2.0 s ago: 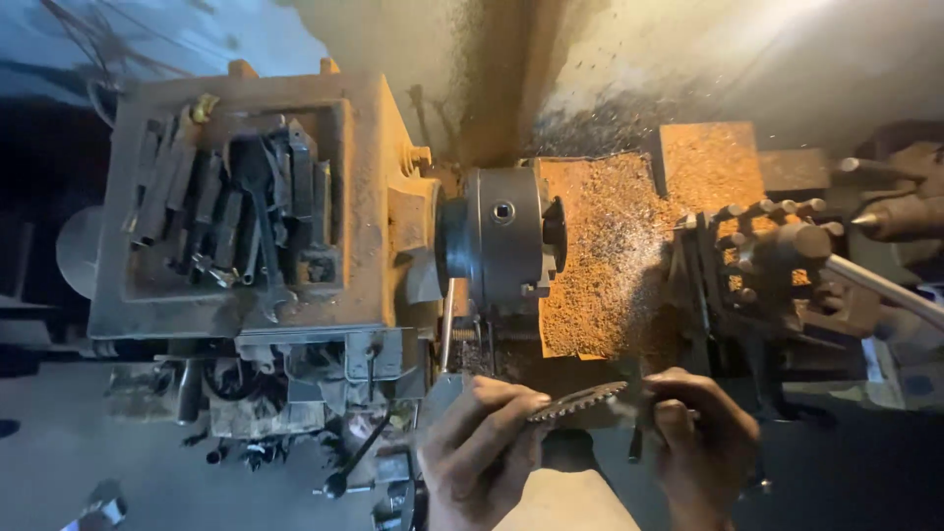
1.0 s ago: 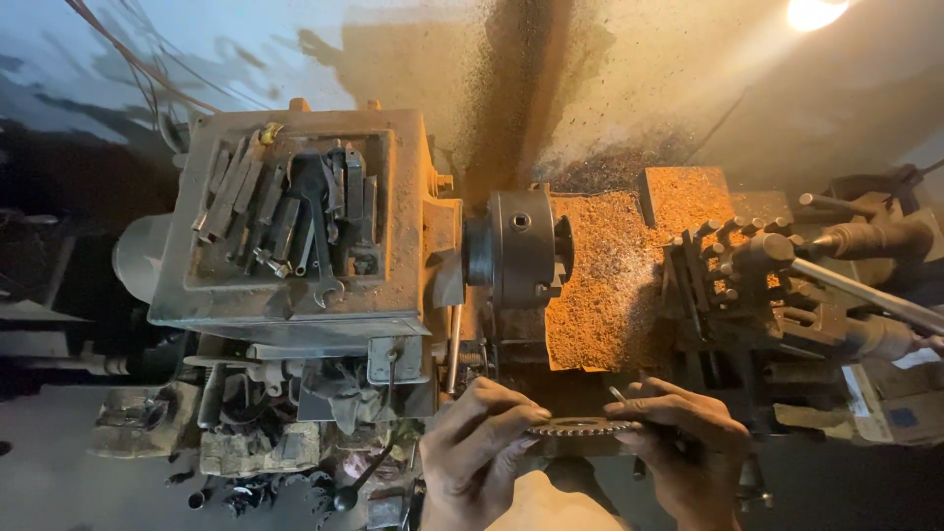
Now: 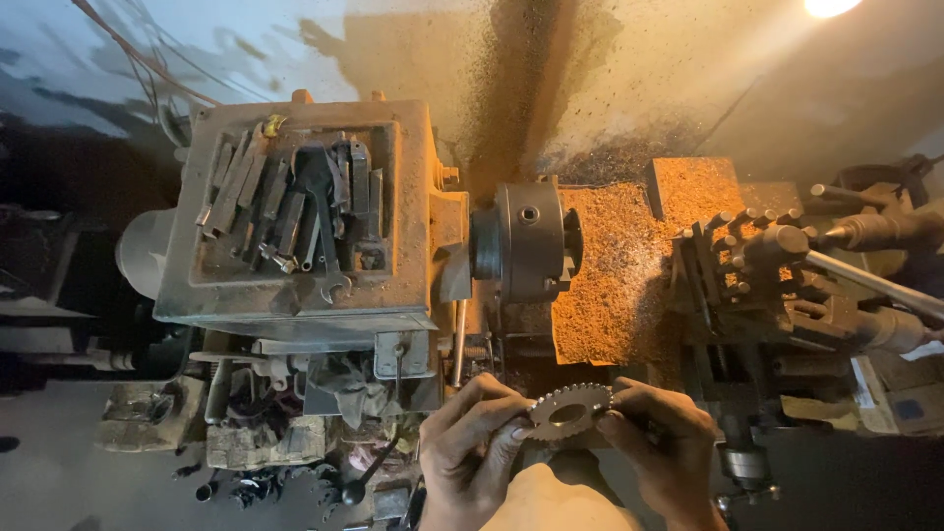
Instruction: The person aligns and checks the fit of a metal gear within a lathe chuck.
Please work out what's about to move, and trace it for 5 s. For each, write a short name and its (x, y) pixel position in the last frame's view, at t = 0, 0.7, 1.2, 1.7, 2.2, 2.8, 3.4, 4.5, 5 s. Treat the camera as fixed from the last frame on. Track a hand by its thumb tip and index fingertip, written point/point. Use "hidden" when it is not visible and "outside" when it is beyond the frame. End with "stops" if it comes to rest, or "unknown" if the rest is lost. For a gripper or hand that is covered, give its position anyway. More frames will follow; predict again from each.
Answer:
toothed metal gear: (568, 412) (547, 399) (515, 405) (526, 417) (528, 420) (531, 426) (530, 432) (525, 430) (564, 406)
left hand: (531, 422)/(527, 406) (522, 403)/(527, 404) (489, 411)/(496, 417) (500, 419)/(505, 428) (503, 418)/(509, 422) (506, 422)/(512, 436) (507, 428)/(511, 436) (502, 432)/(507, 434) (546, 396)/(545, 413)
right hand: (602, 416)/(605, 414) (588, 401)/(589, 404) (574, 439)/(564, 421) (578, 439)/(574, 432) (573, 442)/(562, 432) (572, 445)/(563, 435) (576, 451)/(563, 446) (573, 442)/(560, 440) (599, 416)/(583, 417)

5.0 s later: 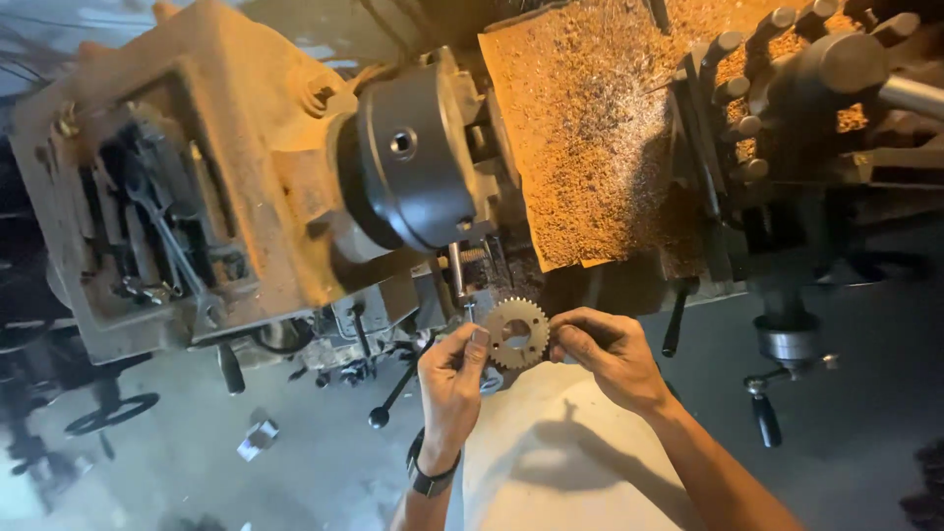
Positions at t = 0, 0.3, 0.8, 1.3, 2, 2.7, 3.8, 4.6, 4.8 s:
toothed metal gear: (516, 332) (520, 312) (515, 299) (521, 289) (521, 289) (519, 293) (533, 302) (483, 236) (468, 225)
left hand: (482, 337)/(493, 346) (497, 313)/(498, 329) (497, 313)/(493, 305) (498, 297)/(496, 294) (502, 297)/(504, 301) (500, 306)/(503, 321) (516, 304)/(510, 298) (484, 238)/(485, 213) (474, 225)/(495, 183)
right hand: (564, 334)/(550, 333) (552, 316)/(543, 316) (550, 303)/(540, 309) (558, 292)/(544, 300) (557, 292)/(549, 302) (554, 292)/(544, 307) (545, 276)/(531, 281) (514, 239)/(506, 257) (497, 225)/(488, 240)

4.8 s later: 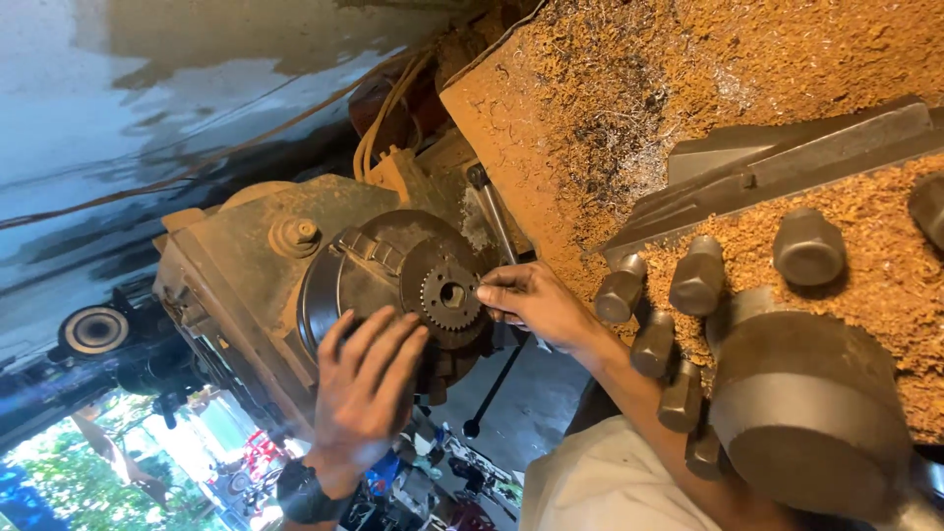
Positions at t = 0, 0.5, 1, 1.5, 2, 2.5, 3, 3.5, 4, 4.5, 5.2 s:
thin metal rod tool: hidden (499, 294) (501, 303) (497, 306) (496, 306) (496, 309) (495, 309) stops
left hand: (407, 367)/(419, 324) (414, 368)/(437, 322) (430, 368)/(430, 322) (421, 363)/(420, 325) (421, 358)/(420, 323) (423, 367)/(427, 328) (417, 363)/(428, 328) (421, 371)/(429, 334) stops
right hand: (480, 293)/(478, 302) (462, 297)/(474, 303) (460, 322)/(454, 276) (460, 324)/(453, 280) (457, 324)/(453, 280) (459, 326)/(452, 283) (461, 322)/(453, 281) (459, 327)/(451, 286) stops

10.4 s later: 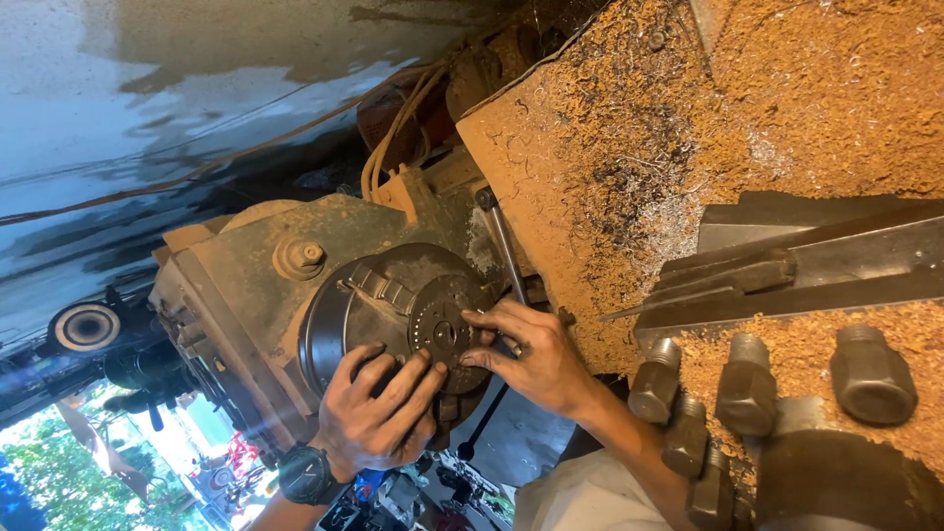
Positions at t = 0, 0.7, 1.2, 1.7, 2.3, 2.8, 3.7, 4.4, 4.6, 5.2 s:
toothed metal gear: (447, 333) (442, 332) (443, 334) (441, 336) (438, 334) (439, 339) (440, 338) (507, 318) stops
thin metal rod tool: (504, 341) (500, 343) (497, 341) (495, 344) (530, 353) (505, 346) (485, 329) (544, 319) stops
left hand: (427, 403)/(440, 366) (429, 408)/(437, 367) (431, 411)/(437, 368) (429, 403)/(435, 359) (450, 414)/(437, 353) (450, 412)/(439, 356) (428, 398)/(424, 351) (362, 368)/(330, 349) (362, 365)/(330, 343) (365, 364)/(344, 343)
right hand: (468, 362)/(462, 315) (467, 359)/(455, 312) (464, 364)/(453, 313) (460, 370)/(449, 317) (500, 346)/(499, 319) (461, 370)/(468, 309) (452, 383)/(456, 315) (502, 361)/(525, 297) stops

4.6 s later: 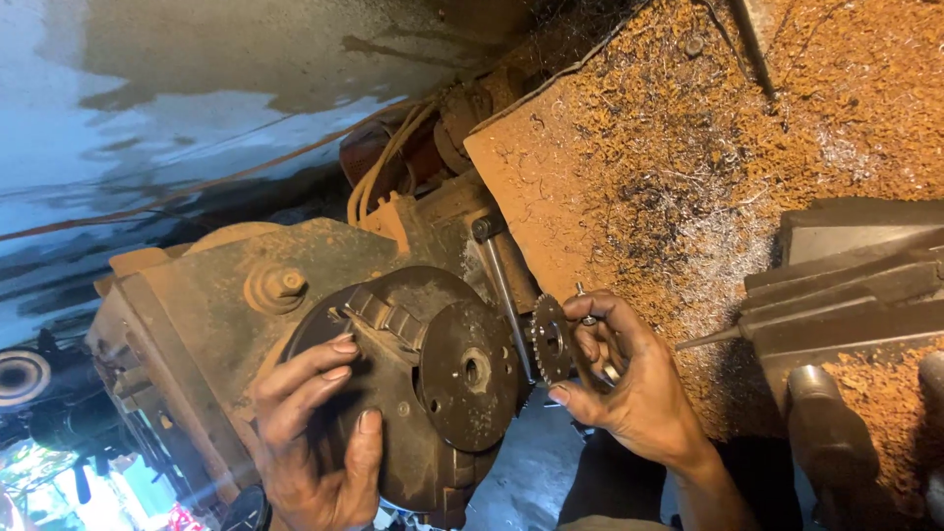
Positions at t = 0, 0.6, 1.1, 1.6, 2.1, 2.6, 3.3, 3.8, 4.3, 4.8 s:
toothed metal gear: (550, 341) (550, 344) (550, 349) (545, 355) (521, 370) (508, 401) (489, 474) (506, 461) (517, 459) (519, 460)
thin metal rod tool: (599, 341) (596, 343) (594, 347) (588, 354) (567, 365) (558, 395) (571, 465) (596, 470) (605, 461) (602, 453)
left hand: (372, 403)/(333, 371) (376, 403)/(350, 371) (382, 405)/(358, 374) (382, 410)/(365, 379) (395, 409)/(383, 381) (406, 433)/(377, 411) (452, 498)/(445, 496) (465, 486)/(470, 491) (483, 496)/(488, 503) (497, 495)/(492, 510)
right hand: (546, 397)/(567, 314) (546, 398)/(564, 316) (544, 403)/(563, 319) (542, 408)/(558, 326) (515, 426)/(536, 341) (506, 457)/(528, 364) (533, 490)/(538, 424) (552, 475)/(555, 457) (563, 460)/(563, 450) (560, 458)/(557, 435)

